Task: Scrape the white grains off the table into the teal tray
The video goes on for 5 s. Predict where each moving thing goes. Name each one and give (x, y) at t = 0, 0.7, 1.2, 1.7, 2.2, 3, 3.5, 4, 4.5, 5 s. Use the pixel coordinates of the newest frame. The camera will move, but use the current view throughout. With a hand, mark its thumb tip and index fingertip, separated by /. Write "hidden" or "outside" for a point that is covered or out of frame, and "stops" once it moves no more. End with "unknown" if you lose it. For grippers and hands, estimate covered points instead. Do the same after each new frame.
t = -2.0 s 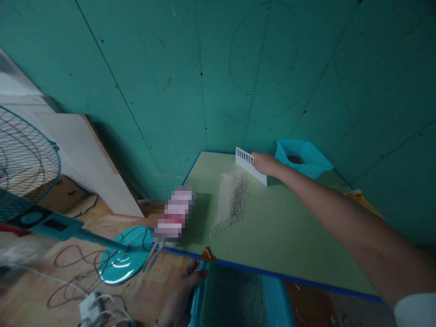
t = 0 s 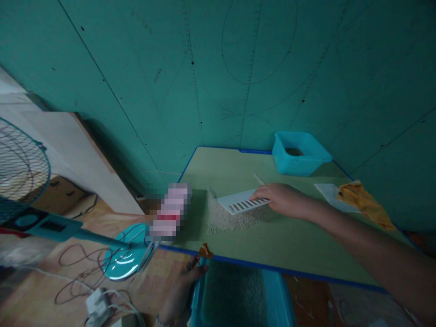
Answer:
white slotted plastic scraper: (244, 201) (252, 168) (264, 193) (284, 185) (253, 202) (255, 213) stops
teal plastic tray: (242, 299) (241, 297) (243, 301) (243, 305) (243, 306) (242, 315) (237, 321) (227, 323) (227, 324) (218, 306)
pile of white grains: (236, 215) (239, 212) (239, 212) (239, 212) (227, 220) (227, 229) stops
left hand: (205, 264)/(208, 248) (205, 268)/(205, 258) (207, 266)/(209, 250) (207, 267)/(208, 254) (207, 271)/(207, 261) (209, 308)/(206, 274) outside/(200, 283) outside/(178, 307) outside (183, 314)/(184, 307)
right hand: (268, 200)/(250, 203) (268, 170)/(256, 170) (290, 198)/(269, 195) (295, 191)/(291, 187) (264, 202)/(263, 197) (264, 207)/(261, 198) stops

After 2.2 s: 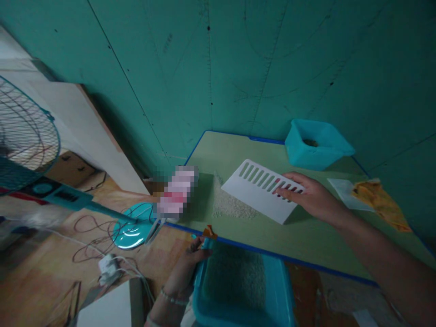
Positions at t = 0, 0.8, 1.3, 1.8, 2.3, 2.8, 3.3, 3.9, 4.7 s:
white slotted plastic scraper: (263, 190) (263, 201) stops
teal plastic tray: (243, 285) (242, 292) (235, 296) (224, 297) (225, 297) (219, 282) (226, 271) (235, 270) (237, 269)
pile of white grains: (234, 205) (234, 213) (234, 213) (234, 213) (234, 213) (234, 213) (234, 213) (234, 213) (233, 219)
left hand: (211, 251)/(210, 241) (211, 283)/(210, 253) (194, 304)/(202, 261) (191, 320)/(180, 278) (196, 323)/(192, 298) (186, 285)/(186, 279) (192, 266)/(194, 263) (197, 264)/(204, 256) (199, 266)/(206, 256)
right hand: (276, 190)/(274, 186) (275, 196)/(271, 186) (274, 197)/(271, 187) (274, 196)/(272, 187) (274, 199)/(271, 187) (275, 197)/(270, 187) (278, 187)/(277, 182) stops

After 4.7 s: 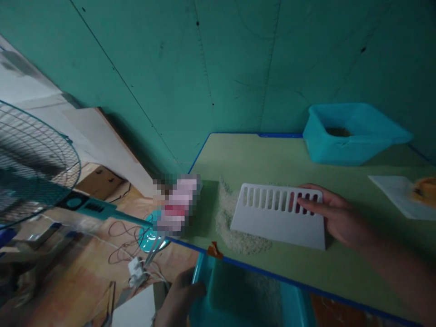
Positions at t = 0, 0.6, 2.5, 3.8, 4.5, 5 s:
white slotted plastic scraper: (278, 215) (282, 220) (279, 252) (272, 242) (282, 241) (277, 230)
pile of white grains: (238, 238) (244, 243) (259, 204) (253, 200) stops
right hand: (294, 198)/(294, 194) (295, 202)/(293, 200) (298, 248)/(291, 243) (289, 239)/(284, 240) (297, 236)/(293, 234) (289, 221)/(290, 215)

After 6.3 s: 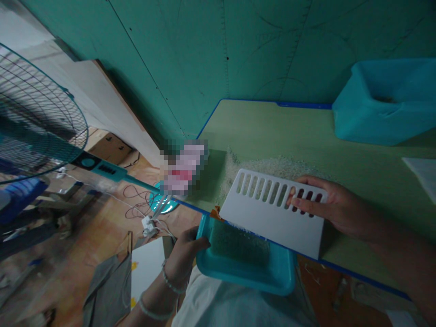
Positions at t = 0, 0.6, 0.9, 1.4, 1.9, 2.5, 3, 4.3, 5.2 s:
white slotted plastic scraper: (273, 211) (274, 216) (280, 209) (258, 190) (232, 177) (231, 174) (236, 172) (273, 174) (266, 176)
teal plastic tray: (245, 256) (245, 256) (246, 255) (242, 255) (238, 255) stops
pile of white grains: (269, 166) (269, 166) (269, 166) (269, 166) (269, 166) (269, 166) (276, 175) hidden hidden
right hand: (288, 200)/(291, 196) (288, 205)/(290, 202) (294, 197)/(298, 191) (269, 189)/(274, 184) (237, 181)/(244, 179) (236, 176)/(243, 175) (242, 174)/(249, 173) (279, 177)/(291, 177) (273, 178)/(284, 177)

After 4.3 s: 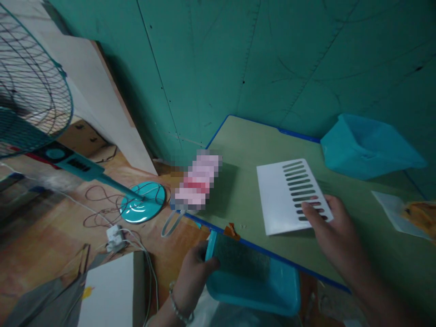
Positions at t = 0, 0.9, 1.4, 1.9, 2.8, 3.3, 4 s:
white slotted plastic scraper: (292, 196) (285, 198) (322, 195) (357, 192) (290, 197) (301, 191) (374, 228)
teal plastic tray: (253, 276) (255, 275) (254, 267) (256, 264) (265, 273) (270, 277) (271, 278)
pile of white grains: hidden hidden (285, 206) (285, 206) (268, 205) (265, 204) (269, 208)
left hand: (217, 264)/(221, 253) (219, 266)/(224, 252) (220, 261)/(227, 247) (224, 258)/(233, 245) (228, 258)/(235, 251) (237, 259)/(240, 252) (238, 259)/(241, 252)

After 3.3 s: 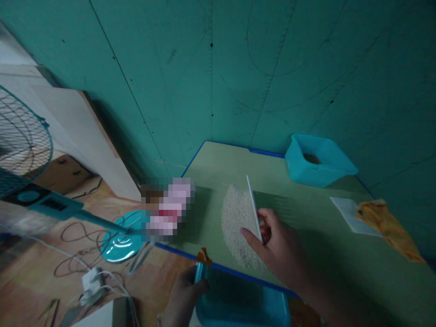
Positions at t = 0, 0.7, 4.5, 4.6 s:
white slotted plastic scraper: (254, 209) (325, 234) (335, 259) (331, 258)
right hand: (245, 229)/(252, 219) (344, 237)/(344, 238) (352, 265)/(355, 259) (345, 263)/(345, 257)

